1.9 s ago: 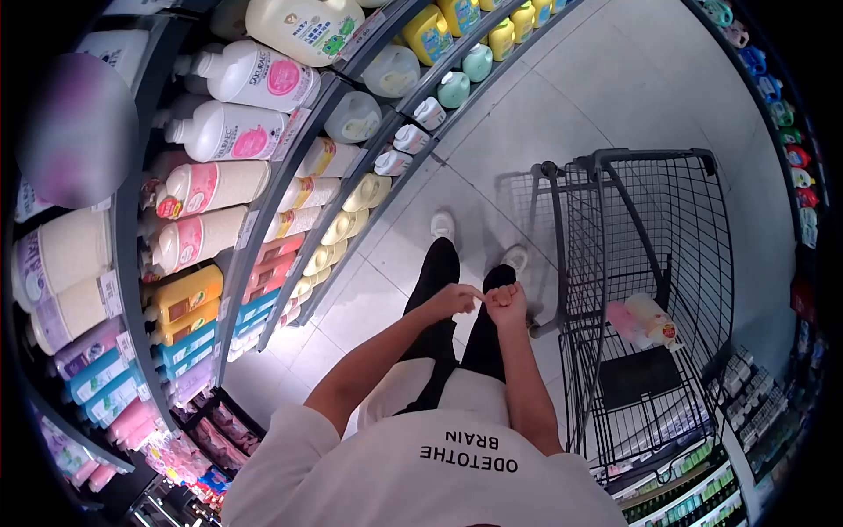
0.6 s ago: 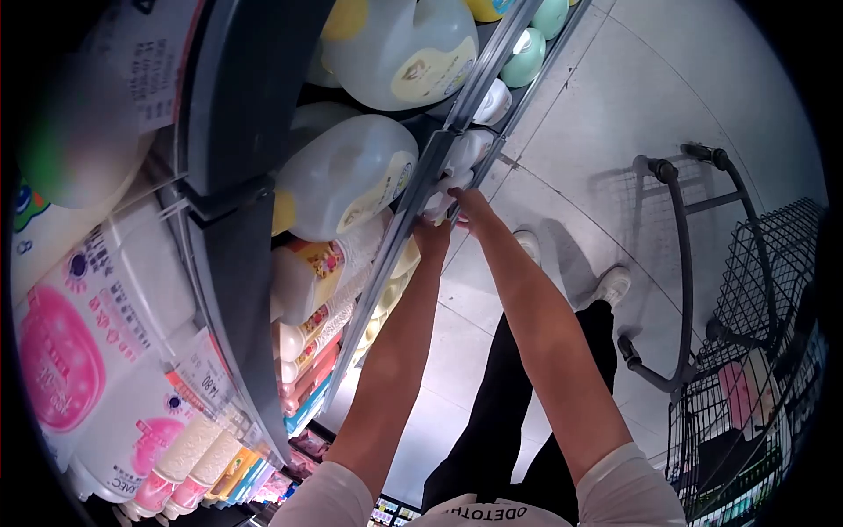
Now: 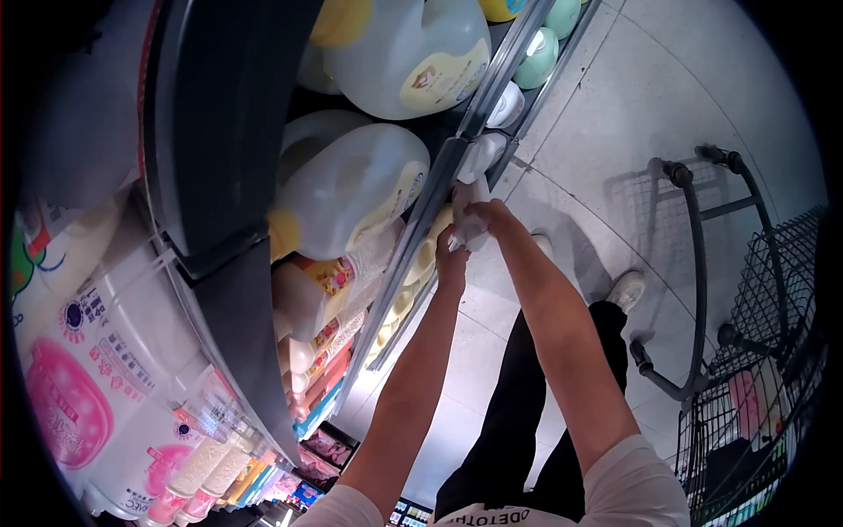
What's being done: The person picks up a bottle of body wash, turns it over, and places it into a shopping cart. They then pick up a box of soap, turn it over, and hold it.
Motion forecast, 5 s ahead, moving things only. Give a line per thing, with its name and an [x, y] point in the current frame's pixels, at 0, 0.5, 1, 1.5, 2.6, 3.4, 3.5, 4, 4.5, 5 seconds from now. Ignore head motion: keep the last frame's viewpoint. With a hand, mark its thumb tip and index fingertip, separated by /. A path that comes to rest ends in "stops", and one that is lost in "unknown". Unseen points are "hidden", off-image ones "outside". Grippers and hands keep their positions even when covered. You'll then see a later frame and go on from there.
white Opal body wash pump bottle: [469, 213] [566, 388] hidden hidden hidden hidden hidden hidden hidden hidden
left hand: [467, 250]/[455, 224] [504, 306]/[534, 300] [596, 482]/[640, 484] unknown
right hand: [464, 208]/[473, 206] [547, 370]/[547, 336] outside/[630, 520] unknown

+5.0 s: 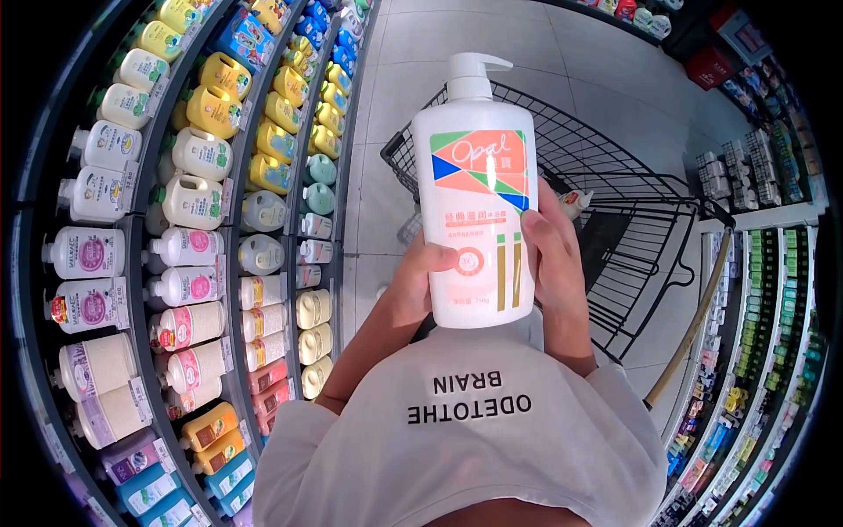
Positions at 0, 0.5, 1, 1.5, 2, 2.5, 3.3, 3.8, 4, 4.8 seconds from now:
white Opal body wash pump bottle: [477, 206] [478, 206] [464, 193] [459, 178] [498, 182] [506, 202] stops
left hand: [452, 252]/[483, 208] [425, 201]/[477, 192] [398, 187]/[470, 172] [413, 187]/[473, 174] [477, 233]/[437, 169] [503, 259]/[472, 179] [481, 243]/[466, 189] [467, 234]/[464, 188] [463, 232]/[463, 188] [446, 225]/[463, 186]
right hand: [529, 211]/[507, 173] [534, 195]/[506, 167] [471, 254]/[515, 186] [446, 273]/[493, 189] [508, 245]/[493, 194] [541, 272]/[498, 211] [541, 284]/[496, 213] stops

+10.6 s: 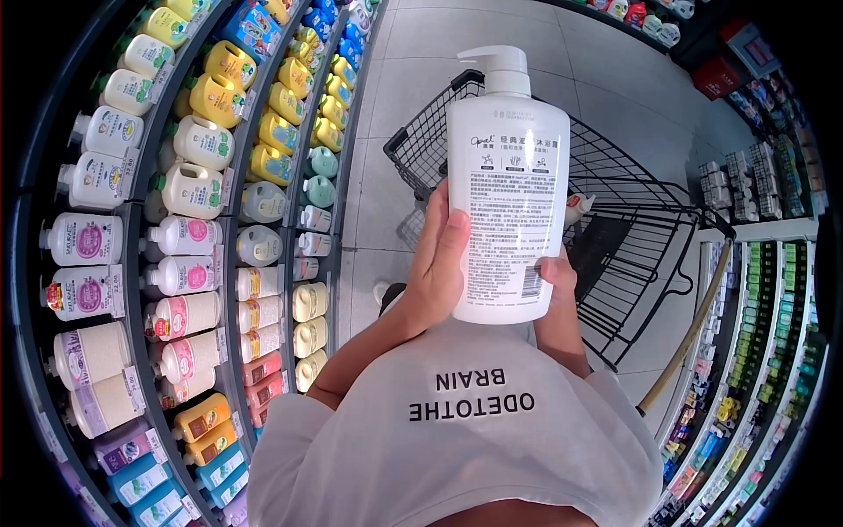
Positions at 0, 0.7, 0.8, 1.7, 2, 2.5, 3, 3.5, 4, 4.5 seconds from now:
white Opal body wash pump bottle: [507, 202] [507, 201] [507, 201] [504, 204] [498, 206] [492, 214] [525, 224] [510, 228] [509, 221] [511, 220]
right hand: [546, 266]/[501, 211] [549, 258]/[502, 209] [549, 258]/[501, 208] [565, 245]/[505, 212] [570, 229]/[508, 210] [565, 231]/[501, 213] [592, 252]/[534, 222] unknown

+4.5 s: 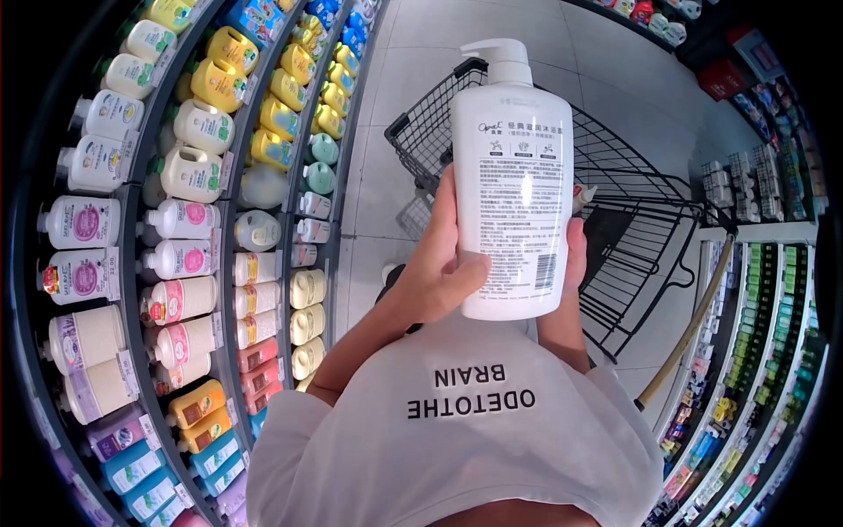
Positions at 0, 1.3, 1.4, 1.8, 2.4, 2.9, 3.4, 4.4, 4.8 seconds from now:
left hand: [485, 266]/[472, 162] [471, 237]/[468, 163] [472, 234]/[470, 163] [475, 227]/[473, 164] [482, 221]/[477, 167] [490, 221]/[485, 170] [487, 214]/[485, 164] [447, 190]/[478, 154] [450, 191]/[478, 153]

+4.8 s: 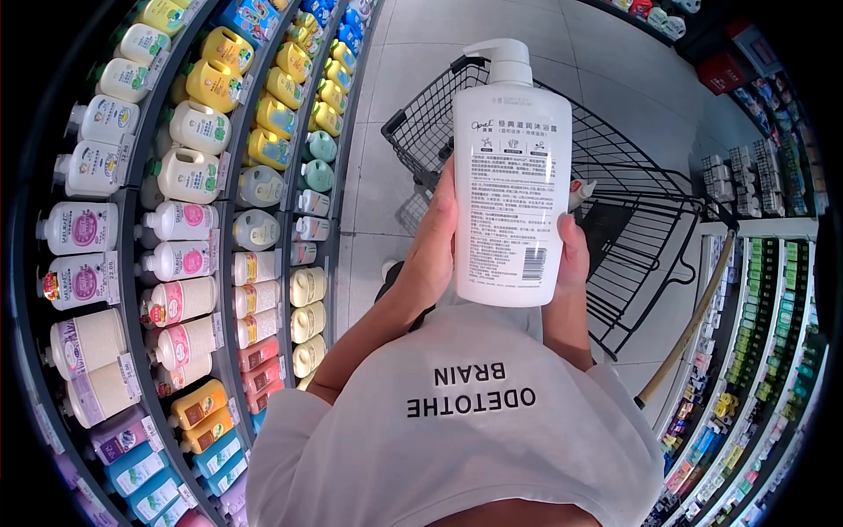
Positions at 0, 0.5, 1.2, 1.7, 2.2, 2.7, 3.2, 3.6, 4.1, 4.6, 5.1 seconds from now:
white Opal body wash pump bottle: [511, 187] [509, 186] [446, 172] [371, 195] [381, 217] [435, 209] [543, 241] [532, 203] [564, 175] [538, 231] [531, 239]
left hand: [443, 191]/[473, 151] [446, 188]/[475, 149] [368, 162]/[419, 130] [298, 192]/[349, 154] [377, 251]/[409, 225] [417, 186]/[449, 190] [559, 210]/[546, 236] [530, 181]/[527, 186] [502, 166]/[500, 160] [483, 205]/[479, 197] [470, 210]/[464, 199]
right hand: [571, 218]/[516, 191] [572, 214]/[518, 188] [510, 217]/[463, 178] [417, 242]/[394, 199] [355, 282]/[409, 242] [472, 205]/[503, 188] [581, 230]/[565, 222] [560, 193]/[559, 183] [575, 177]/[582, 170] [535, 223]/[549, 227] [530, 236]/[546, 245]

